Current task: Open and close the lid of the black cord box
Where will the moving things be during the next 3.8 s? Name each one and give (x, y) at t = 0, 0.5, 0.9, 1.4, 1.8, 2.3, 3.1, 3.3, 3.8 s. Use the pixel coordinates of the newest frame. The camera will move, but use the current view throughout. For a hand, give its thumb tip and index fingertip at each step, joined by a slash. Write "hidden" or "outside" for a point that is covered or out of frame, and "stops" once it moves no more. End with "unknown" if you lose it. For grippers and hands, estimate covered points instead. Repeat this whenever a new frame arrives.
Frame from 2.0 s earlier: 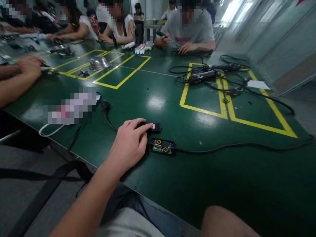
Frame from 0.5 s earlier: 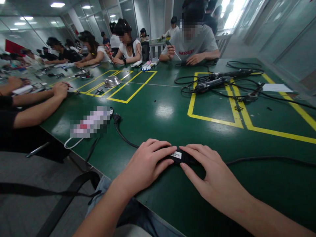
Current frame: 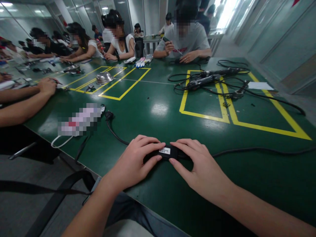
black cord box lid with white label: (164, 151) (162, 148) (162, 151) (163, 150) (163, 150) (150, 134) (157, 133) stops
left hand: (160, 155)/(167, 146) (158, 152)/(165, 144) (158, 154)/(165, 147) (159, 154)/(166, 148) (159, 155)/(166, 149) (145, 138)/(146, 135) (152, 153)/(152, 155) (149, 148)/(151, 154) (151, 140)/(155, 136)
right hand: (172, 156)/(168, 146) (174, 156)/(169, 145) (172, 157)/(167, 147) (172, 156)/(168, 147) (173, 156)/(169, 148) (180, 155)/(176, 152) (176, 155)/(176, 158) (181, 154)/(180, 161) (181, 154)/(178, 154)

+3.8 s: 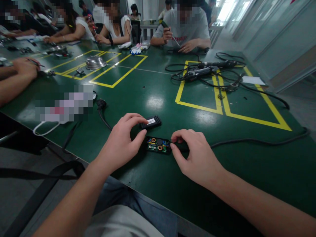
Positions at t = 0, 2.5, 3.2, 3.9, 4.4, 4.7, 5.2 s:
black cord box lid with white label: (150, 122) (158, 144) (158, 144) (143, 125) stops
left hand: (145, 130)/(149, 126) (153, 150)/(156, 135) (153, 150)/(154, 139) (139, 128)/(139, 119) (147, 146)/(147, 146) (146, 144)/(147, 147) (142, 140)/(145, 146)
right hand: (174, 144)/(171, 144) (175, 166)/(170, 161) (167, 150)/(164, 136) (167, 150)/(164, 142) (171, 148)/(168, 149) (172, 147)/(169, 149) (174, 145)/(174, 152)

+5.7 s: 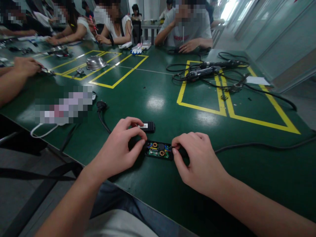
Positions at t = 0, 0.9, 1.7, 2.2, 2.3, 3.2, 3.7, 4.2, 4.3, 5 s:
black cord box lid with white label: (144, 126) (159, 148) (143, 128) (145, 126) (145, 126) (145, 126) (145, 126) (145, 126) (147, 128) (159, 152)
left hand: (142, 137)/(145, 140) (155, 153)/(163, 143) (139, 131)/(142, 124) (147, 147)/(147, 150) (147, 147)/(146, 151) (144, 143)/(146, 151) (144, 142)/(150, 147) (140, 132)/(144, 121) (141, 133)/(143, 121) (151, 155)/(160, 146)
right hand: (175, 148)/(172, 151) (169, 156)/(166, 146) (170, 153)/(168, 144) (172, 150)/(169, 153) (171, 150)/(169, 153) (176, 148)/(175, 157) (174, 148)/(172, 153) (175, 145)/(169, 147) (176, 144)/(168, 144) (175, 145)/(169, 148)

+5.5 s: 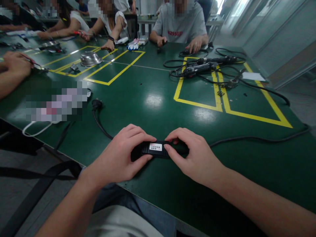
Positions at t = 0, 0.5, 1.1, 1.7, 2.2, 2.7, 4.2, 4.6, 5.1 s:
black cord box lid with white label: (156, 148) (156, 148) (156, 148) (156, 148) (156, 148) (142, 125) stops
left hand: (151, 154)/(156, 145) (150, 153)/(156, 143) (150, 153)/(156, 143) (150, 154)/(156, 143) (151, 154)/(157, 143) (137, 129)/(138, 122) (145, 139)/(144, 147) (143, 139)/(145, 145) (141, 140)/(149, 142)
right hand: (168, 144)/(166, 145) (168, 144)/(165, 146) (167, 144)/(165, 146) (167, 144)/(164, 146) (167, 144)/(164, 143) (169, 146)/(169, 149) (170, 146)/(168, 152) (169, 143)/(163, 146) (170, 143)/(164, 147)

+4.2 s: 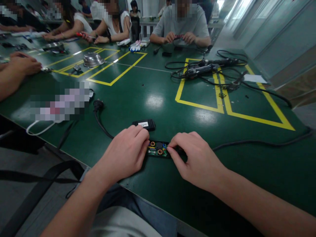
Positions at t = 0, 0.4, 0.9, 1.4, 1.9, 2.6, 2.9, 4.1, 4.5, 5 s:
black cord box lid with white label: (144, 125) (144, 125) (144, 125) (143, 126) (158, 147) (160, 141) (159, 142) (144, 121) stops
left hand: (147, 140)/(146, 148) (144, 139)/(147, 145) (143, 140)/(150, 143) (145, 129)/(147, 117) (161, 152)/(166, 139) (161, 148)/(167, 136) (161, 150)/(167, 138) (148, 138)/(146, 142) (147, 137)/(145, 143) (148, 136)/(149, 139)
right hand: (171, 146)/(170, 153) (170, 144)/(164, 146) (171, 144)/(166, 147) (171, 142)/(165, 146) (182, 141)/(171, 132) (172, 151)/(165, 138) (168, 150)/(164, 142) (171, 145)/(169, 147) (171, 144)/(170, 149) (173, 144)/(167, 144)

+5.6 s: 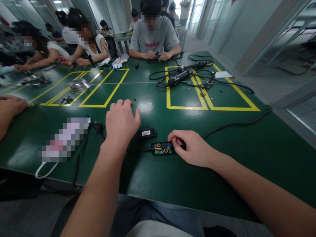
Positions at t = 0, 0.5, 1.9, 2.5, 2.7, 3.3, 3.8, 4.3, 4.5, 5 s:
black cord box lid with white label: (147, 134) (147, 131) (158, 139) (146, 125) (147, 130) (148, 128) (148, 128) (149, 129) (148, 129) (161, 143)
left hand: (137, 110)/(134, 109) (153, 137)/(154, 127) (163, 145)/(163, 133) (149, 129)/(148, 117) (147, 131)/(147, 124) (150, 146)/(150, 148) (149, 145)/(149, 149) (149, 135)/(152, 134) (148, 133)/(150, 126) (158, 149)/(165, 143)
right hand: (174, 145)/(169, 145) (176, 152)/(165, 138) (174, 151)/(170, 138) (174, 146)/(171, 144) (174, 145)/(170, 145) (171, 145)/(171, 146) (173, 142)/(174, 147) (172, 143)/(172, 147) (173, 143)/(171, 144) (174, 154)/(166, 140)

